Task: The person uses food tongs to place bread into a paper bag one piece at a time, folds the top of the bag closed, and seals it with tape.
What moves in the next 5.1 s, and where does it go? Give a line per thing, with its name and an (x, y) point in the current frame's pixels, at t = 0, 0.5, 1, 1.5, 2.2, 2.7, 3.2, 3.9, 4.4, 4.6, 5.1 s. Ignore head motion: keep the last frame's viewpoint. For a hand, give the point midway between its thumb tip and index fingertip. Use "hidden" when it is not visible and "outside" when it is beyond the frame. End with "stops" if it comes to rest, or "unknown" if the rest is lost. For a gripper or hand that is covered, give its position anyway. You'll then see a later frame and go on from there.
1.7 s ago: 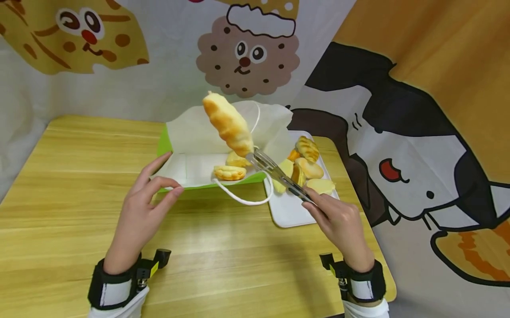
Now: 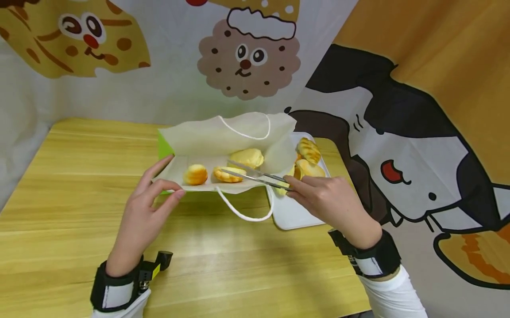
metal food tongs: (259, 178) (271, 177) (280, 179) (295, 182) (326, 191) (337, 201) (326, 202) (321, 205) (319, 206) (317, 207) (314, 209)
right hand: (288, 190) (299, 194) (305, 198) (314, 207) (332, 223) (342, 231) (334, 227) (330, 228) (327, 227) (325, 228) (322, 229)

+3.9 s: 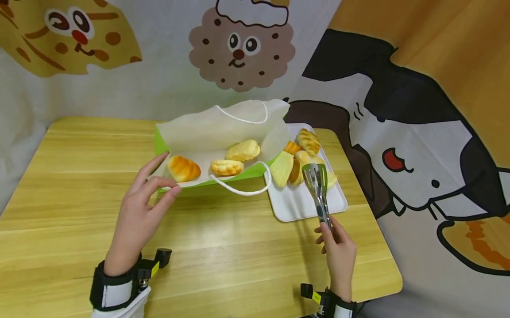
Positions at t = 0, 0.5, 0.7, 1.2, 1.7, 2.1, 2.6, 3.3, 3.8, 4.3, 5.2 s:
metal food tongs: (320, 197) (317, 198) (316, 199) (314, 202) (311, 199) (308, 199) (309, 198) (319, 203) stops
round layered pancake bread: (296, 171) (296, 171) (296, 171) (296, 171) (296, 171) (296, 171) (299, 170) (309, 172) (313, 170) stops
right hand: (329, 220) (326, 219) (324, 220) (322, 221) (318, 218) (317, 216) (315, 215) (325, 221) stops

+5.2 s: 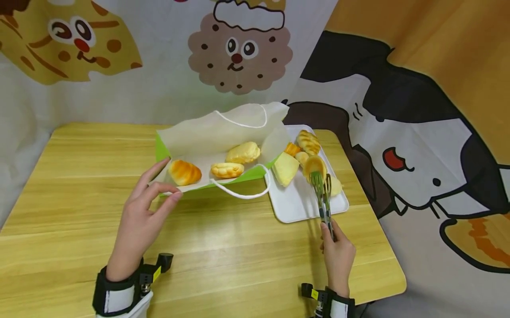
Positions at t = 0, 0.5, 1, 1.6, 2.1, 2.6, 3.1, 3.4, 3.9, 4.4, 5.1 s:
metal food tongs: (324, 202) (329, 203) (345, 190) (349, 175) (332, 170) (301, 172) (289, 173) (283, 171) (278, 166) (266, 163) (257, 158)
round layered pancake bread: (315, 169) (321, 171) (337, 149) (340, 126) (312, 116) (266, 130) (253, 137) (246, 139) (239, 140) (225, 145) (218, 143)
right hand: (330, 222) (337, 223) (349, 213) (353, 203) (339, 195) (317, 196) (308, 194) (306, 192) (302, 184) (292, 180) (280, 174)

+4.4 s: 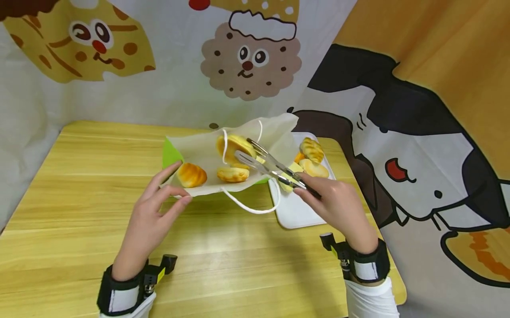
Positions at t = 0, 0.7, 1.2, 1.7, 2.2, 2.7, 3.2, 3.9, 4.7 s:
metal food tongs: (275, 168) (266, 163) (264, 162) (265, 162) (270, 158) (289, 153) (312, 156) (328, 178) (312, 199)
round layered pancake bread: (236, 148) (229, 147) (227, 147) (209, 163) stops
right hand: (300, 185) (288, 179) (287, 179) (284, 178) (291, 174) (309, 172) (329, 179) (334, 200) (318, 217)

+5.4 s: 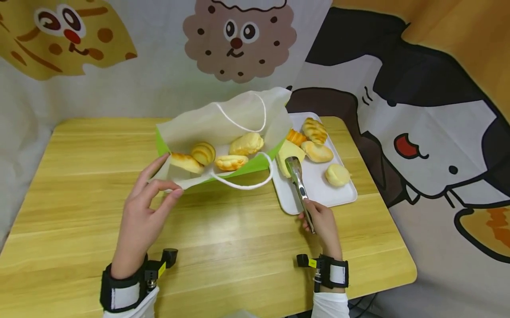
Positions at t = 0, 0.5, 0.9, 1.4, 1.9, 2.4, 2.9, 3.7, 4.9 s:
metal food tongs: (300, 189) (300, 191) (310, 188) (337, 177) (330, 158) (263, 163) (255, 166) (256, 170) (258, 171)
pale triangular bread slice: (289, 157) (288, 159) (297, 153) (332, 136) (318, 93) (211, 104) (201, 121) (205, 137) (221, 147)
right hand: (307, 202) (307, 203) (318, 204) (344, 201) (338, 191) (284, 188) (277, 189) (282, 192) (284, 190)

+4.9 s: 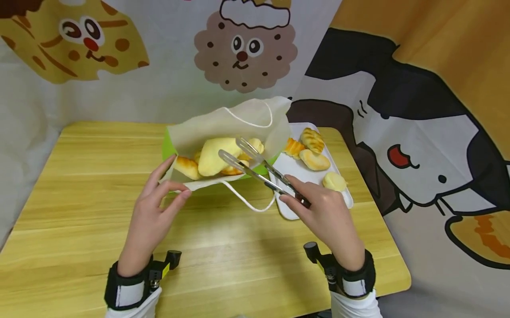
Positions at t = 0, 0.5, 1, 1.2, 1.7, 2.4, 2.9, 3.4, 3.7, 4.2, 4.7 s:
metal food tongs: (261, 172) (268, 167) (287, 165) (297, 169) (306, 179) (329, 191) (333, 195) (335, 204) (330, 205) (330, 205) (348, 207)
right hand: (286, 190) (290, 189) (303, 190) (309, 194) (316, 207) (336, 214) (338, 216) (341, 222) (336, 222) (336, 223) (352, 226)

